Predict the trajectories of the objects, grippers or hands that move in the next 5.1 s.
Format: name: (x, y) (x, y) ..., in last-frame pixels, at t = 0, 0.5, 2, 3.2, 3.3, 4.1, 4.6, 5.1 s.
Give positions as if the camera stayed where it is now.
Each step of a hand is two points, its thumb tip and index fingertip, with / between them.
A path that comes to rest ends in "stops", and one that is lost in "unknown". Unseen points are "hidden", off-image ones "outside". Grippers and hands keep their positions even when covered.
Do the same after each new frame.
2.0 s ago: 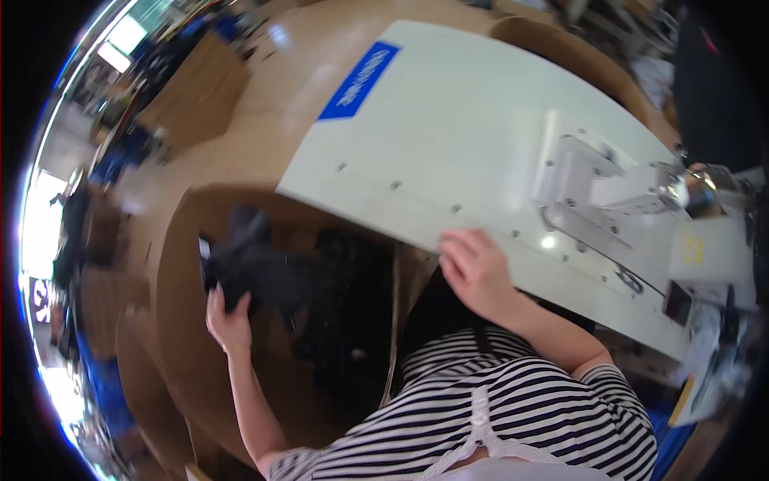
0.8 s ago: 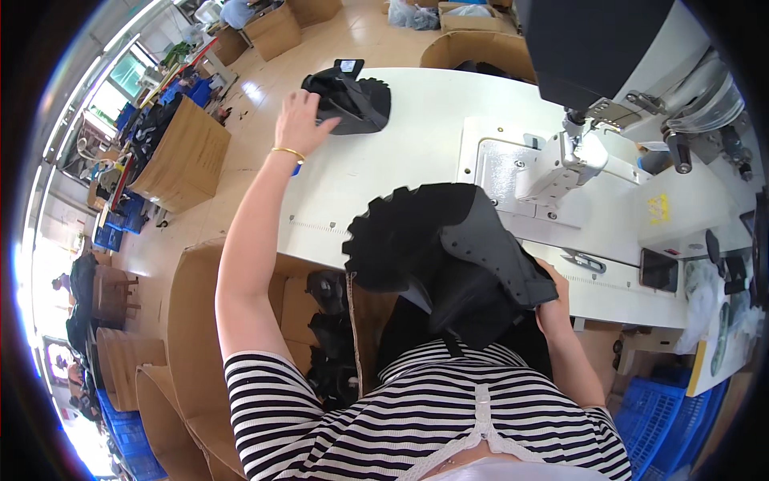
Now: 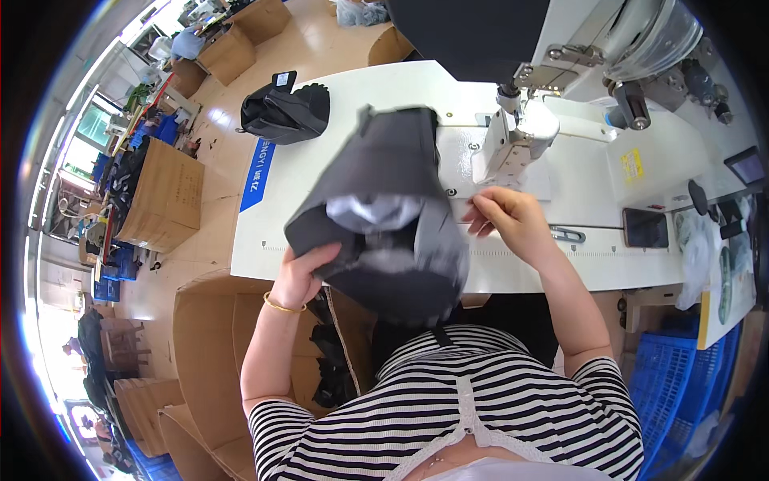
black shoe upper: (382, 216) (426, 185) (437, 135) (437, 125) (435, 124) (428, 140) (447, 147) (428, 158)
left hand: (334, 246)/(338, 211) (396, 223)/(409, 213) (425, 159)/(437, 140) (453, 145)/(444, 118) (455, 145)/(446, 118) (488, 136)/(498, 145) (327, 110)/(339, 98) (341, 84)/(369, 81)
right hand: (479, 209)/(470, 183) (482, 205)/(468, 197) (507, 164)/(485, 189) (520, 147)/(499, 169) (520, 147)/(500, 170) (521, 140)/(501, 160) (508, 164)/(485, 172) (514, 157)/(492, 175)

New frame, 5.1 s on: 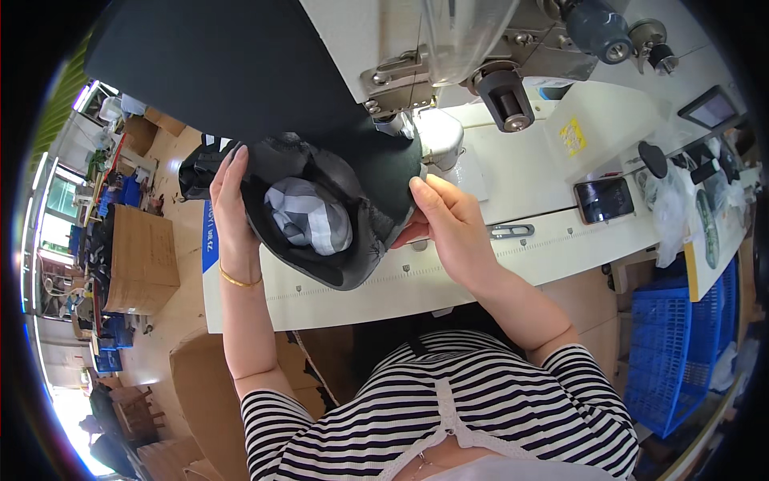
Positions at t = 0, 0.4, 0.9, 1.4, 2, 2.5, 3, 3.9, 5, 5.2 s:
black shoe upper: (330, 204) (322, 200) (322, 192) (323, 189) hidden hidden hidden hidden hidden hidden
black shoe upper: (202, 171) (202, 171) (202, 171) (202, 171) (202, 171) (228, 173) (292, 252) (329, 192) (327, 199) (328, 200)
left hand: (239, 153)/(266, 140) (214, 180)/(238, 158) (216, 175)/(241, 158) (225, 169)/(245, 150) (261, 69)/(252, 72) (204, 180)/(190, 181) (185, 246)/(215, 238) (331, 222)/(345, 204) (351, 237)/(365, 216) (356, 239)/(368, 220)
right hand: (416, 180)/(399, 203) (418, 183)/(394, 190) (420, 173)/(394, 178) (416, 191)/(414, 210) (400, 238)/(383, 229) (377, 262)/(367, 248) (342, 251)/(344, 235) (416, 191)/(404, 212) (400, 178)/(395, 197) (400, 181)/(393, 197)

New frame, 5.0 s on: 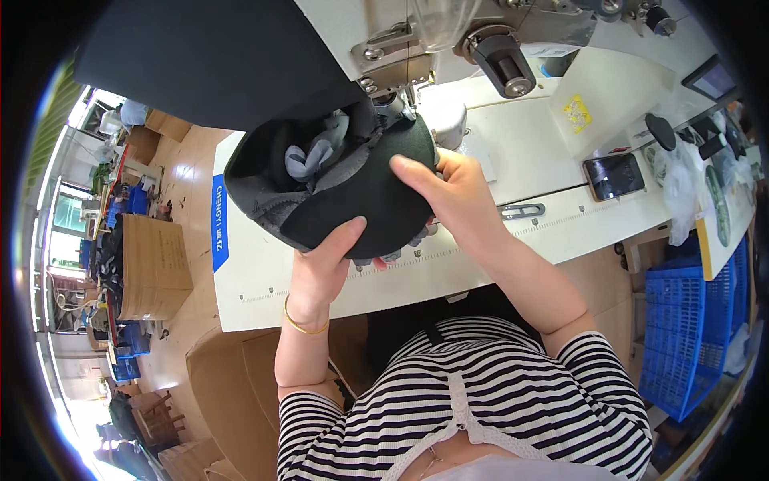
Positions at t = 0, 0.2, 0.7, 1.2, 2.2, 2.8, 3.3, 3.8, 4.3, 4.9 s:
black shoe upper: (330, 186) (332, 187) (333, 176) (330, 164) (316, 163) (342, 179) (329, 190) (325, 195) (331, 190) (328, 188)
left hand: (358, 223)/(371, 201) (363, 225)/(374, 205) (339, 213)/(343, 182) (345, 185)/(354, 163) (375, 148)/(391, 151) (229, 194)/(247, 181) (244, 133)/(274, 118) (213, 173)/(248, 153) (217, 184)/(256, 187) (224, 177)/(254, 163)
right hand: (405, 160)/(401, 180) (404, 164)/(399, 180) (414, 181)/(401, 204) (415, 153)/(403, 184) (416, 142)/(412, 173) (411, 178)/(402, 199) (407, 171)/(381, 183) (424, 156)/(401, 168) (433, 151)/(405, 157) (429, 172)/(410, 172)

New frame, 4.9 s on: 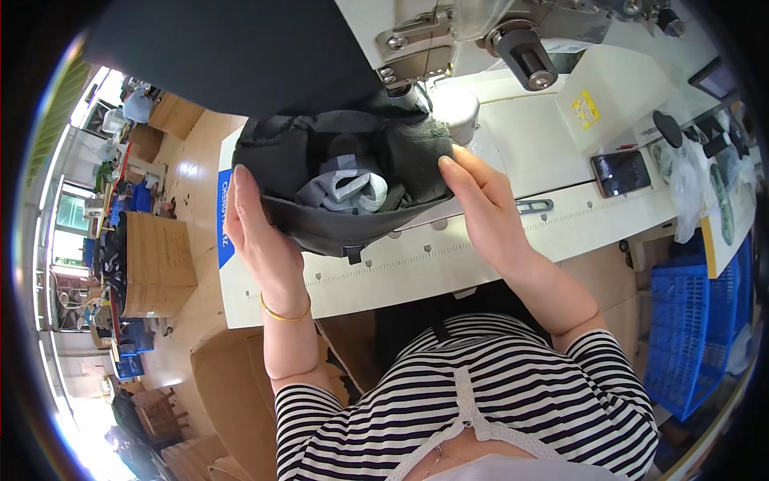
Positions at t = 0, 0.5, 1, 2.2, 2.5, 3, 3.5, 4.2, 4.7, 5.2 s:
black shoe upper: hidden hidden hidden (410, 402) (393, 400) (400, 354) (269, 381) (398, 255) (403, 261) (347, 207)
black shoe upper: hidden hidden hidden hidden hidden hidden hidden (195, 261) (213, 160) (213, 160)
left hand: (234, 169)/(265, 155) (257, 136)/(265, 128) (265, 74)/(266, 73) (384, 399)/(387, 399) (374, 391)/(376, 388) (393, 373)/(394, 374) (272, 418)/(274, 425) (233, 240)/(221, 235) (268, 218)/(280, 226) (363, 264)/(380, 241)
right hand: (443, 165)/(424, 166) (425, 200)/(404, 187) (416, 281)/(405, 283) (278, 313)/(256, 311) (281, 311)/(260, 308) (278, 315)/(257, 312) (277, 332)/(249, 318) (445, 262)/(440, 246) (454, 265)/(451, 258) (421, 197)/(424, 207)

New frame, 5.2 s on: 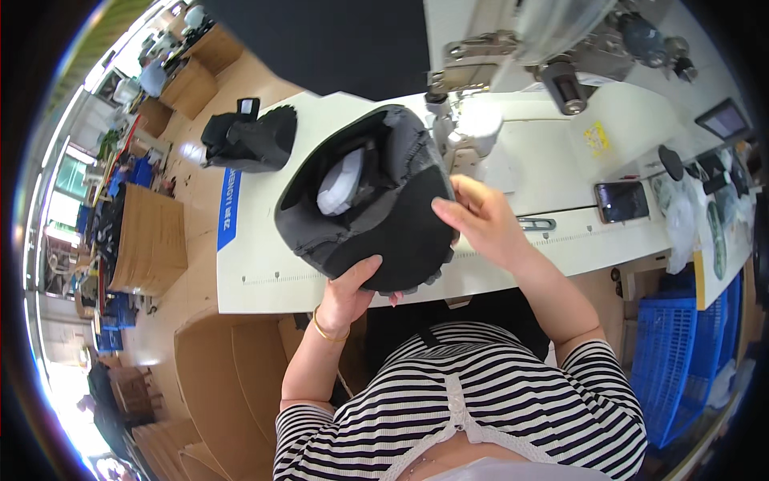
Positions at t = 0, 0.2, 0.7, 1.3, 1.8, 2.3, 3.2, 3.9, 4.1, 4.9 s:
black shoe upper: (367, 202) (377, 192) (379, 166) (374, 162) (371, 163) (376, 157) (359, 145) (359, 176) (382, 178) (367, 181)
left hand: (374, 260)/(392, 240) (379, 248)/(399, 225) (380, 204)/(400, 181) (374, 200)/(397, 187) (372, 198)/(381, 170) (376, 178)/(394, 162) (409, 154)/(413, 142) (466, 198)/(462, 181) (285, 201)/(291, 181) (273, 130)/(299, 119)
right hand: (439, 201)/(439, 212) (459, 213)/(451, 226) (466, 171)/(450, 184) (462, 173)/(448, 189) (456, 173)/(440, 185) (458, 171)/(448, 194) (462, 147)/(448, 173) (473, 146)/(457, 172) (475, 164)/(450, 181) (460, 170)/(436, 174)

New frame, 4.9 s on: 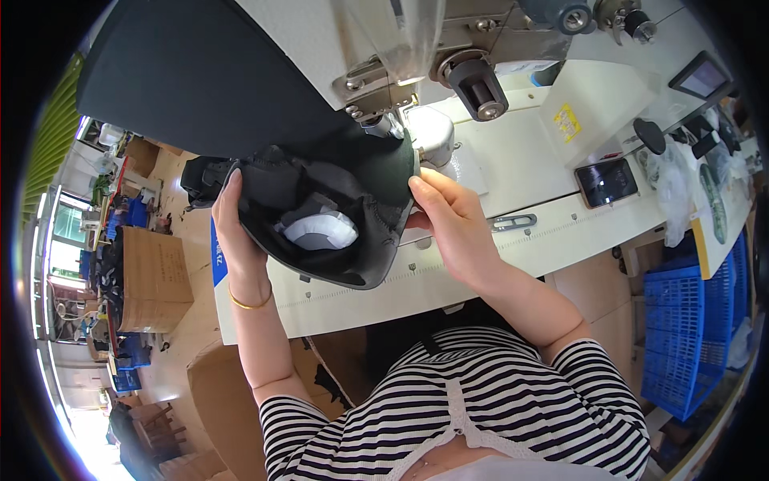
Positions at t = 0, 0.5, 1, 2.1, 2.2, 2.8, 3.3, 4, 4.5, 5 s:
black shoe upper: (204, 180) (204, 180) (204, 180) (204, 180) (219, 192) (278, 252) (331, 218) (328, 190) (324, 192) (325, 186)
left hand: (232, 176)/(255, 161) (225, 195)/(250, 172) (222, 191)/(248, 166) (214, 136)/(199, 139) (213, 162)/(194, 161) (159, 233)/(178, 223) (294, 279)/(328, 247) (338, 223)/(359, 208) (335, 226)/(346, 199) (337, 217)/(350, 191)
right hand: (414, 184)/(393, 191) (419, 179)/(395, 180) (419, 184)/(402, 176) (424, 240)/(408, 230) (412, 246)/(396, 236) (342, 259)/(334, 234) (389, 206)/(386, 218) (415, 186)/(406, 207) (412, 187)/(397, 206) (412, 182)/(399, 205)

